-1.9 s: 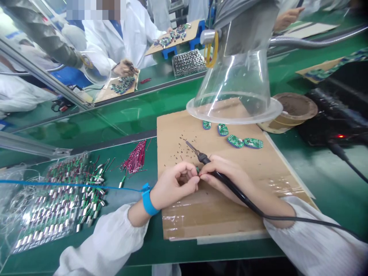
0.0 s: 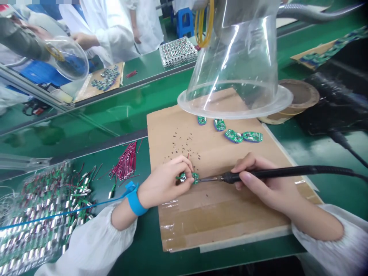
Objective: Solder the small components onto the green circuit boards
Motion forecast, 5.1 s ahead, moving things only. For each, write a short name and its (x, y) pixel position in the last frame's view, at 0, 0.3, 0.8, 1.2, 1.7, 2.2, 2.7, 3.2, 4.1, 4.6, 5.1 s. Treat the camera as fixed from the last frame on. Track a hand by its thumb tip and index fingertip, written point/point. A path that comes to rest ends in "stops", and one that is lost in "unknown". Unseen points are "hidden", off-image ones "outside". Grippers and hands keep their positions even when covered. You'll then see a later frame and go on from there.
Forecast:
right hand: (238, 173)/(236, 174) (240, 172)/(239, 175) (240, 170)/(238, 173) (237, 173)/(236, 173) (238, 173)/(237, 173) (238, 174)/(235, 172) (238, 174)/(235, 173) (236, 171)/(234, 171) (235, 170)/(233, 172) (234, 168)/(233, 173) (235, 171)/(243, 185)

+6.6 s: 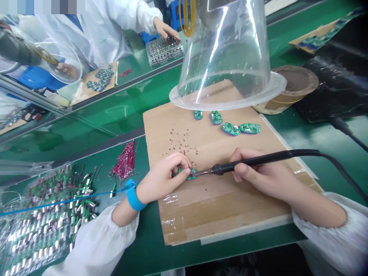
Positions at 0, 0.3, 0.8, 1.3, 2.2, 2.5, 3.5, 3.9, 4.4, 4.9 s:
black soldering iron: (244, 163) (246, 157) (305, 132) (269, 144) (229, 158) (226, 170) (173, 179) (206, 170) (234, 164) (237, 165)
green circuit board with blue casing: (189, 174) (188, 174) (166, 164) (176, 164) (193, 163) (181, 161) (163, 162) stops
green circuit board with blue casing: (231, 129) (231, 129) (231, 129) (229, 128) (215, 152) (213, 169) (168, 178) (183, 174) stops
green circuit board with blue casing: (250, 128) (250, 128) (250, 128) (252, 126) hidden hidden (220, 170) (220, 170) (220, 170) hidden
left hand: (189, 171)/(188, 173) (189, 170)/(188, 173) (158, 174)/(158, 176) unknown
right hand: (234, 167)/(238, 175) (236, 154)/(234, 159) (318, 134)/(293, 124) (251, 142)/(241, 132) (220, 157)/(210, 149) (210, 177)/(203, 167) (169, 184)/(154, 180) (196, 174)/(185, 166) (219, 168)/(214, 152) (228, 166)/(225, 164)

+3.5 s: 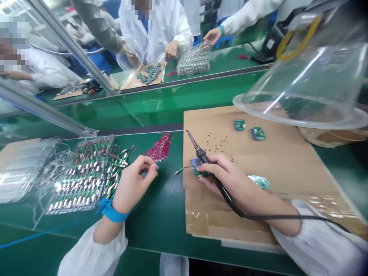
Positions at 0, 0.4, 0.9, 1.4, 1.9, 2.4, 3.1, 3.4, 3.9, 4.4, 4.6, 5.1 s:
black soldering iron: (214, 175) (250, 176) (285, 179) (285, 182) (280, 181) (281, 182) (286, 179) stops
green circuit board with blue casing: (201, 173) (213, 175) (215, 176) stops
left hand: (158, 166)/(157, 165) (210, 173)/(211, 175) (212, 176)/(212, 176) (212, 176)/(212, 177) (213, 175)/(212, 176) (213, 174)/(212, 176) (212, 172)/(211, 176) (213, 174)/(213, 176) (213, 174)/(213, 176) (214, 174)/(212, 176) (212, 172)/(211, 176) (214, 177)/(214, 178)
right hand: (207, 178)/(198, 169) (235, 178)/(230, 167) (262, 179)/(264, 163) (273, 180)/(270, 177) (268, 179)/(265, 177) (266, 178)/(264, 177) (276, 173)/(271, 174) (269, 177)/(265, 176) (270, 177)/(266, 176) (274, 176)/(268, 176) stops

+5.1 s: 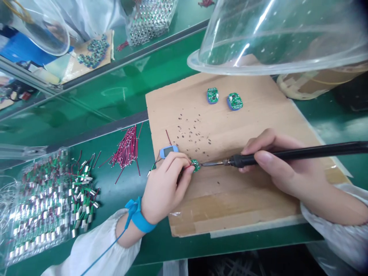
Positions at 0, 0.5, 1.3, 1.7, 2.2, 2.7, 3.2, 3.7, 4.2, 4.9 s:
black soldering iron: (266, 157) (264, 157) (269, 155) (267, 156) (266, 157) (266, 157) (276, 150) (243, 157) (214, 166) (239, 156)
green circuit board with blue casing: (194, 165) (194, 165) (194, 167) (195, 167) (195, 167) (195, 167) (196, 167) (196, 164) (206, 162) (215, 151)
small silver component with leads: hidden hidden hidden hidden hidden hidden hidden (185, 183) (202, 181) hidden
left hand: (190, 169)/(190, 170) (190, 167)/(189, 170) (190, 168)/(188, 172) (190, 167)/(192, 171) (193, 166)/(193, 173) (192, 165)/(191, 173) (191, 165)/(190, 172) (137, 161)/(138, 161) (134, 170)/(134, 173) (203, 162)/(205, 163)
right hand: (252, 154)/(246, 155) (246, 154)/(244, 156) (255, 149)/(251, 152) (250, 151)/(247, 154) (247, 153)/(245, 156) (246, 156)/(244, 157) (262, 143)/(257, 145) (227, 166)/(221, 157) (210, 170)/(197, 165) (223, 159)/(213, 147)

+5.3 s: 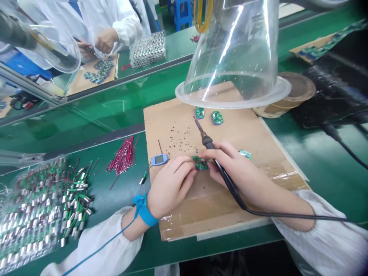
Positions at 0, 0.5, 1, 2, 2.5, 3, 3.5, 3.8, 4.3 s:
black soldering iron: (220, 164) (250, 160) (259, 166) (252, 171) (252, 172) (251, 171) (258, 168) (266, 158) (271, 149)
green circuit board with blue casing: (200, 163) (198, 165) (197, 164) (196, 163) (196, 163) (196, 164) (196, 164) (196, 163) (163, 150)
left hand: (195, 172)/(200, 171) (191, 172)/(192, 174) (190, 174)/(190, 176) (189, 172)/(189, 176) (189, 172)/(189, 176) (189, 172)/(188, 175) (189, 172)/(188, 176) (190, 171)/(189, 168) (167, 152)/(170, 139)
right hand: (211, 166)/(198, 157) (233, 160)/(229, 147) (244, 163)/(244, 160) (234, 171)/(235, 167) (234, 171)/(234, 166) (233, 171)/(234, 166) (246, 165)/(247, 162) (259, 155)/(259, 151) (256, 150)/(258, 139)

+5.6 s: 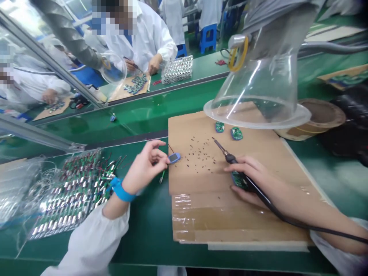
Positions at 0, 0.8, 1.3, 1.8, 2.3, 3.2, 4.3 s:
black soldering iron: (244, 176) (249, 170) (274, 167) (270, 178) (269, 178) (272, 179) (222, 174)
green circuit board with blue casing: (239, 179) (213, 169) (214, 170) (214, 169) (214, 169) (214, 169) (210, 176)
left hand: (166, 160)/(167, 147) (207, 176)/(208, 177) (206, 178)/(205, 182) (206, 177)/(205, 182) (207, 177)/(205, 182) (206, 176)/(204, 181) (137, 156)/(136, 150)
right hand: (232, 184)/(225, 170) (229, 172)/(228, 163) (261, 161)/(262, 163) (251, 176)/(253, 174) (250, 176)/(251, 175) (251, 177)/(253, 174) (215, 179)/(206, 173)

